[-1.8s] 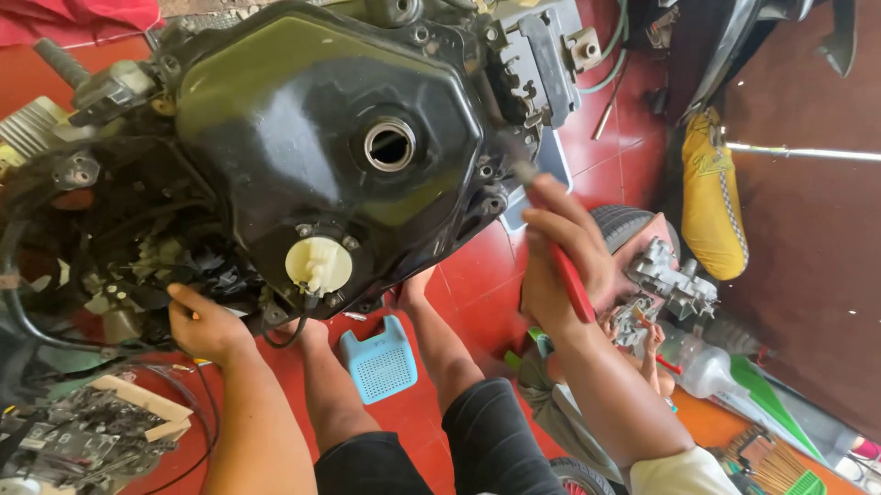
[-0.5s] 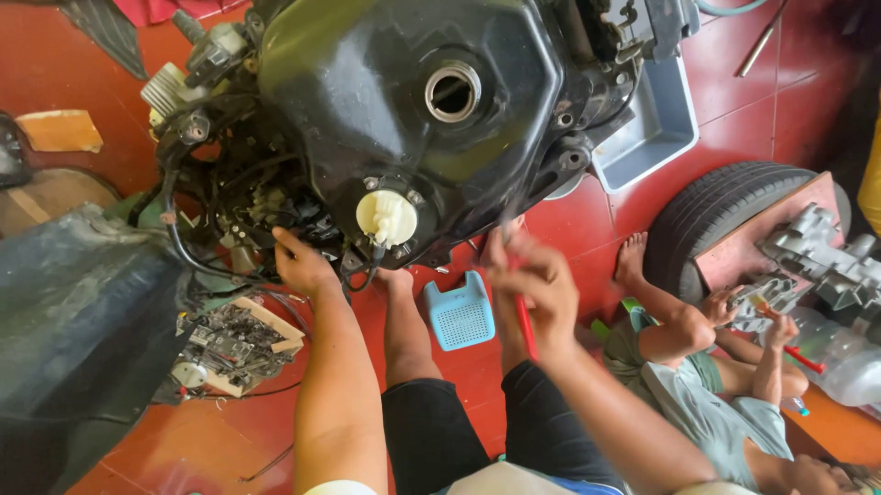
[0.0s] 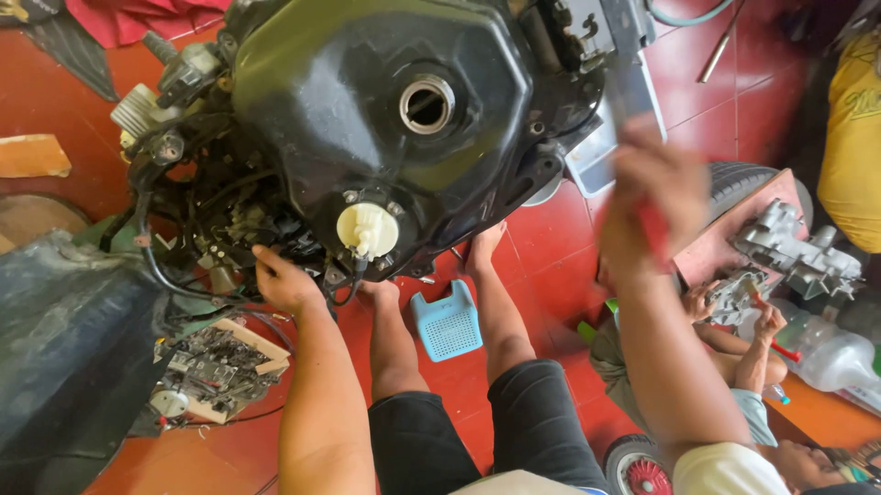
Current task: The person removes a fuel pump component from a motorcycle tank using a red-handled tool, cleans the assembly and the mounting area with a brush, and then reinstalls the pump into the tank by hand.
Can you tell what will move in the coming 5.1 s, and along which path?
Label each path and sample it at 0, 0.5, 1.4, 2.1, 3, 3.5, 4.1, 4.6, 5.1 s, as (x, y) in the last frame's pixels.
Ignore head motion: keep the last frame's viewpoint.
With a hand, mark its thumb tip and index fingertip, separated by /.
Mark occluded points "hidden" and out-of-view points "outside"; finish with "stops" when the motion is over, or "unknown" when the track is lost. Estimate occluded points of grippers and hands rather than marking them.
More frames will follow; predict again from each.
red-handled brush: (644, 199) (696, 160) (648, 53) (653, 50) (646, 58) (637, 117) (504, 217) (513, 220) (557, 168)
left hand: (255, 249)/(276, 249) (254, 248)/(276, 248) (267, 178)/(217, 102) outside outside outside (249, 126)/(215, 66) (269, 114)/(220, 60) (351, 61)/outside
right hand: (616, 172)/(604, 172) (661, 135)/(665, 124) (632, 75)/(632, 53) (635, 55)/(614, 82) (628, 67)/(618, 55) (620, 100)/(635, 71) (466, 238)/(563, 159) (481, 234)/(561, 169) (495, 186)/(558, 116)

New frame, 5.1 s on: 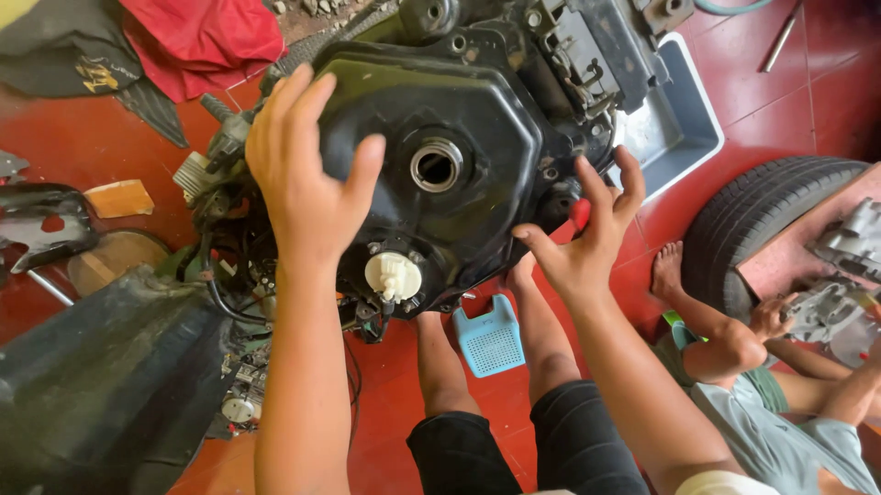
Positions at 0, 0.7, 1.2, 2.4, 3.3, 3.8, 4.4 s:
red-handled brush: (581, 213) (587, 213) (592, 216) (600, 213) (599, 228) (599, 226) (491, 280)
black motorcycle fuel tank: (410, 176) (414, 173) (416, 172) (418, 159) stops
left hand: (370, 138)/(324, 84) (443, 111)/(387, 38) (436, 125)/(395, 33) (434, 117)/(396, 23) (441, 116)/(402, 26) stops
right hand: (518, 233)/(581, 161) (552, 193)/(583, 164) (564, 185)/(585, 166) (565, 174)/(576, 173) (581, 188)/(573, 177) (575, 182)/(569, 173) (464, 297)/(544, 234)

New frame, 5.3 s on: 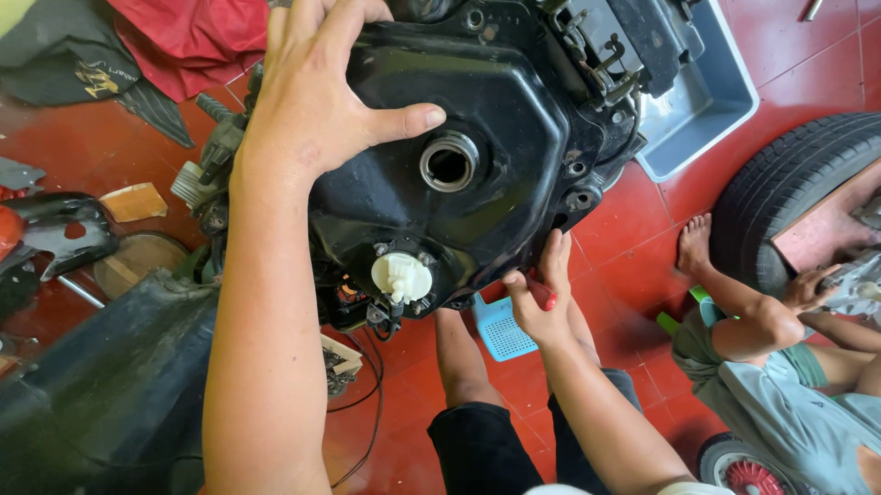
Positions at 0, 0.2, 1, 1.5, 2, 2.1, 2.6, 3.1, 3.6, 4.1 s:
red-handled brush: (541, 293) (524, 298) (499, 301) (495, 300) (493, 299) (495, 299) (498, 299) (506, 297) (507, 289) (689, 277)
black motorcycle fuel tank: (421, 172) (422, 171) (427, 167) (424, 172) (426, 173) (425, 172) (427, 171) (435, 164) (426, 167) (400, 187)
left hand: (436, 117)/(385, 32) (436, 117)/(385, 30) (439, 111)/(385, 25) (431, 127)/(389, 30) (437, 122)/(382, 37) (436, 121)/(382, 36) (440, 111)/(385, 30) (449, 107)/(388, 23) (453, 108)/(369, 28) (388, 114)/(366, 68)
right hand: (513, 276)/(558, 234) (501, 285)/(567, 241) (474, 295)/(515, 239) (471, 295)/(515, 238) (472, 297)/(503, 246) (471, 296)/(501, 248) (473, 293)/(498, 252) (471, 294)/(499, 250) (476, 289)/(523, 231) (731, 260)/(633, 229)

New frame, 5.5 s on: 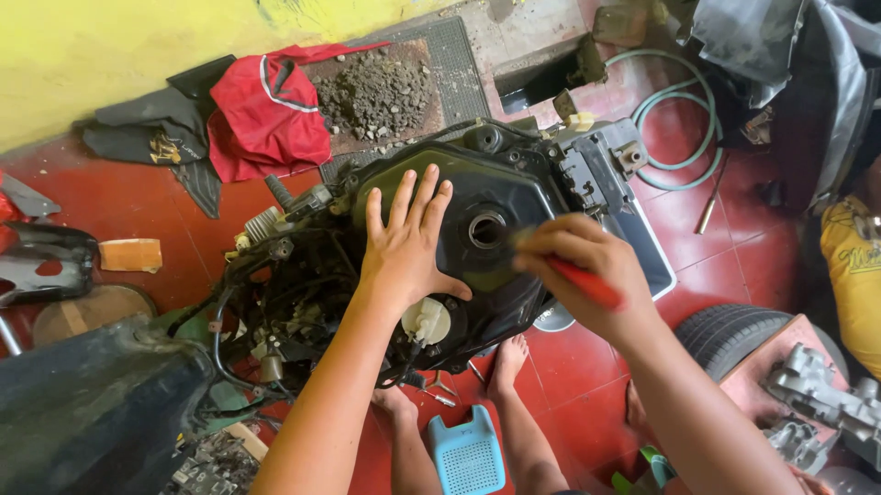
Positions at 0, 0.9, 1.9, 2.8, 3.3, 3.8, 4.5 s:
red-handled brush: (564, 269) (570, 267) (517, 152) (348, 138) (337, 162) (397, 138) (400, 141)
left hand: (470, 303)/(445, 185) (468, 302)/(445, 185) (474, 303)/(445, 189) (482, 303)/(445, 195) (478, 303)/(445, 197) (455, 273)/(417, 217) (362, 240)/(343, 220)
right hand: (513, 274)/(517, 263) (516, 267)/(523, 253) (472, 169)/(475, 152) (328, 175)/(327, 164) (315, 177)/(334, 170) (370, 140)/(381, 130) (372, 146)/(383, 136)

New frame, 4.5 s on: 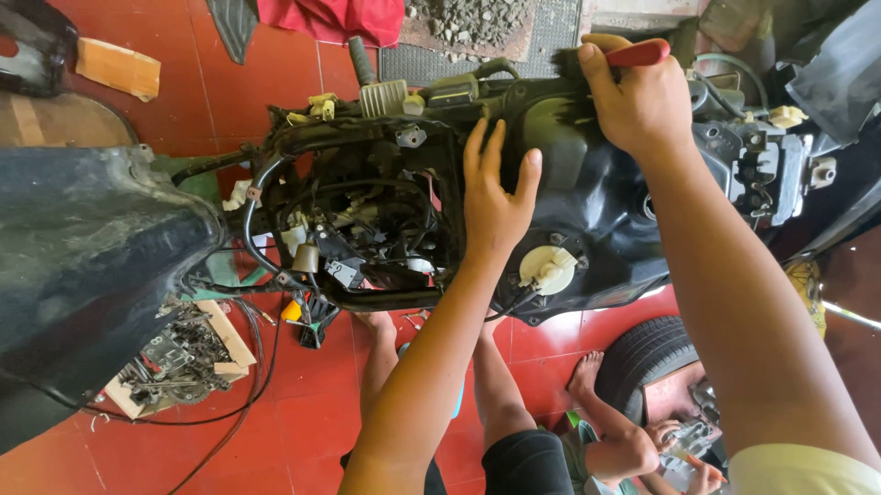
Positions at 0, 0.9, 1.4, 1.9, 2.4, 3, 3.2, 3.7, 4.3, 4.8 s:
red-handled brush: (615, 56) (609, 49) (617, 53) (797, 132) (740, 243) (744, 241) (726, 242) stops
left hand: (534, 157)/(499, 124) (541, 148)/(497, 116) (560, 141)/(498, 94) (562, 133)/(497, 90) stops
right hand: (587, 50)/(586, 43) (584, 44)/(583, 45) (589, 43)/(591, 35) (778, 110)/(790, 82) (643, 284)/(731, 223) (646, 283)/(732, 229) (639, 291)/(701, 228) (638, 284)/(695, 232) (636, 285)/(690, 236) (635, 290)/(698, 237)

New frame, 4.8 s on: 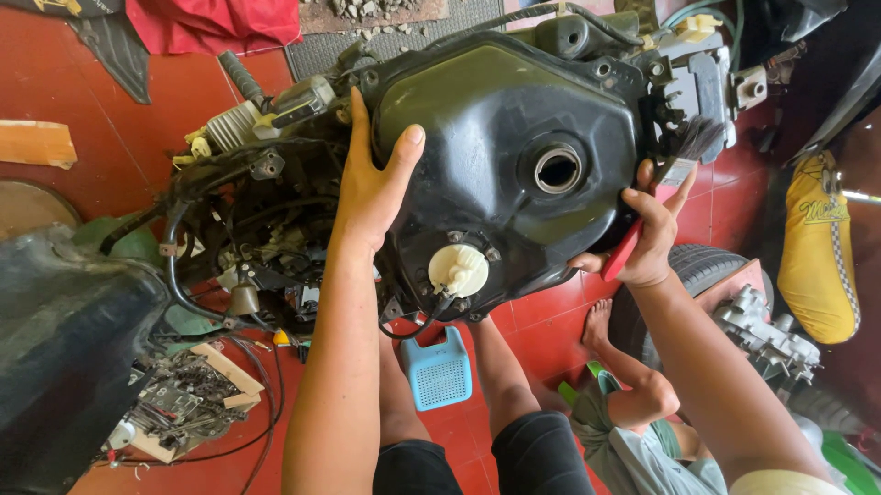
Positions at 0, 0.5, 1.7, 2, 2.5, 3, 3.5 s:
red-handled brush: (659, 201) (683, 252) (522, 328) (508, 329) (505, 335) (508, 333) (502, 341)
left hand: (415, 128)/(352, 88) (406, 131)/(356, 92) (412, 161)/(392, 130) (407, 147)/(389, 113) (400, 146)/(348, 96) (403, 150)/(346, 100) (419, 142)/(354, 97)
right hand: (574, 267)/(632, 195) (623, 276)/(681, 229) (468, 343)/(520, 309) (475, 319)/(496, 311) (474, 322)/(496, 318) (481, 322)/(497, 317) (482, 323)/(492, 315)

